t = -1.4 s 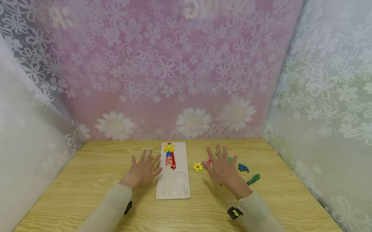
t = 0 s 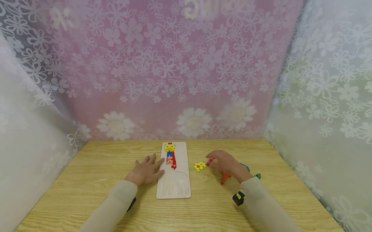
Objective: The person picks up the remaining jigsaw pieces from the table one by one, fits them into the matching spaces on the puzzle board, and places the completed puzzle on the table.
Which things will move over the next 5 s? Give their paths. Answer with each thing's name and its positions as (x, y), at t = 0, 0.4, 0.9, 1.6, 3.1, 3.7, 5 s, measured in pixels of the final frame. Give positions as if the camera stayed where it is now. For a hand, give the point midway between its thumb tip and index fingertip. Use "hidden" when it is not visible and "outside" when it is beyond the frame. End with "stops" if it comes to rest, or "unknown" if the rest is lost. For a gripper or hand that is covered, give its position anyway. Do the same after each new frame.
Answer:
light green squarish puzzle piece: (220, 154) (220, 154) (220, 154) (220, 154) (215, 153) (205, 152) (188, 159)
right hand: (211, 161) (217, 160) (221, 154) (221, 154) (218, 153) (210, 153) (193, 160)

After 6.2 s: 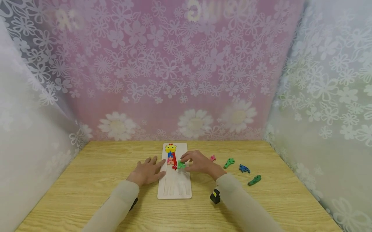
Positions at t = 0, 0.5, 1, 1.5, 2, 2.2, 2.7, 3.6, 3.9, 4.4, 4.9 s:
light green squarish puzzle piece: (181, 165) (179, 166) (176, 168) (174, 168) stops
right hand: (186, 166) (183, 167) (180, 168) (178, 168) (176, 169) (176, 169) (175, 169) (174, 168) (175, 168) (175, 168) (185, 163)

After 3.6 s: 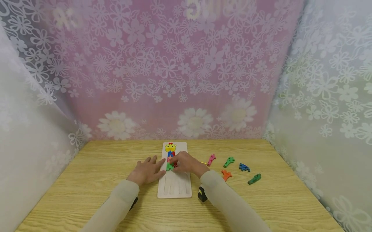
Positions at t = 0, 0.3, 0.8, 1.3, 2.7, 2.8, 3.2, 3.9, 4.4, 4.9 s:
right hand: (174, 168) (175, 168) (175, 168) (185, 162) (211, 159) stops

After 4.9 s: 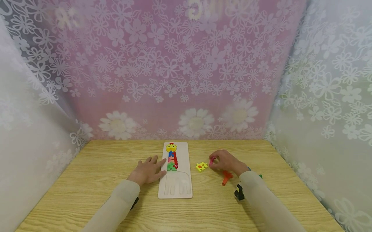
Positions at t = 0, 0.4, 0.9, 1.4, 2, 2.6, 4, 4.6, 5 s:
pink leg-shaped puzzle piece: (212, 161) (210, 161) (202, 161) (195, 163) (188, 167) (182, 171) (170, 180) (168, 183) (168, 185)
right hand: (213, 162) (212, 161) (205, 161) (197, 163) (190, 167) (184, 171) (172, 180) (170, 185) (169, 186)

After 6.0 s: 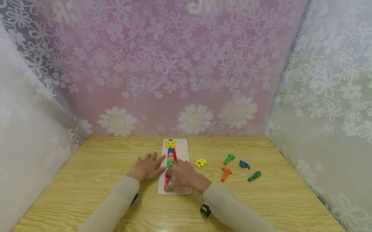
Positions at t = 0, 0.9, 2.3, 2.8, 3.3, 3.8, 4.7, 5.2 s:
yellow spotted puzzle piece: (201, 163) hidden (200, 163) (199, 163) (196, 160) (192, 159) (182, 160) (178, 163)
right hand: (169, 184) (183, 171) (206, 164) (205, 163) (201, 160) (197, 160) (186, 160) (183, 164)

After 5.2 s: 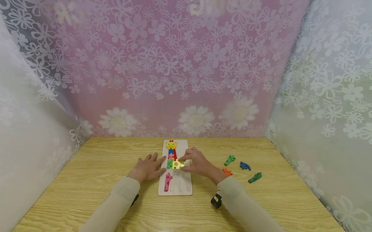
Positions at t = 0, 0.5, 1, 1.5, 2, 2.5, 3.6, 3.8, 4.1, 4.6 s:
yellow spotted puzzle piece: (178, 165) (175, 166) (172, 168) (171, 170) stops
right hand: (183, 165) (180, 167) (177, 169) (175, 170) (176, 170) (177, 170) (176, 172) (175, 171) (177, 170) (193, 163)

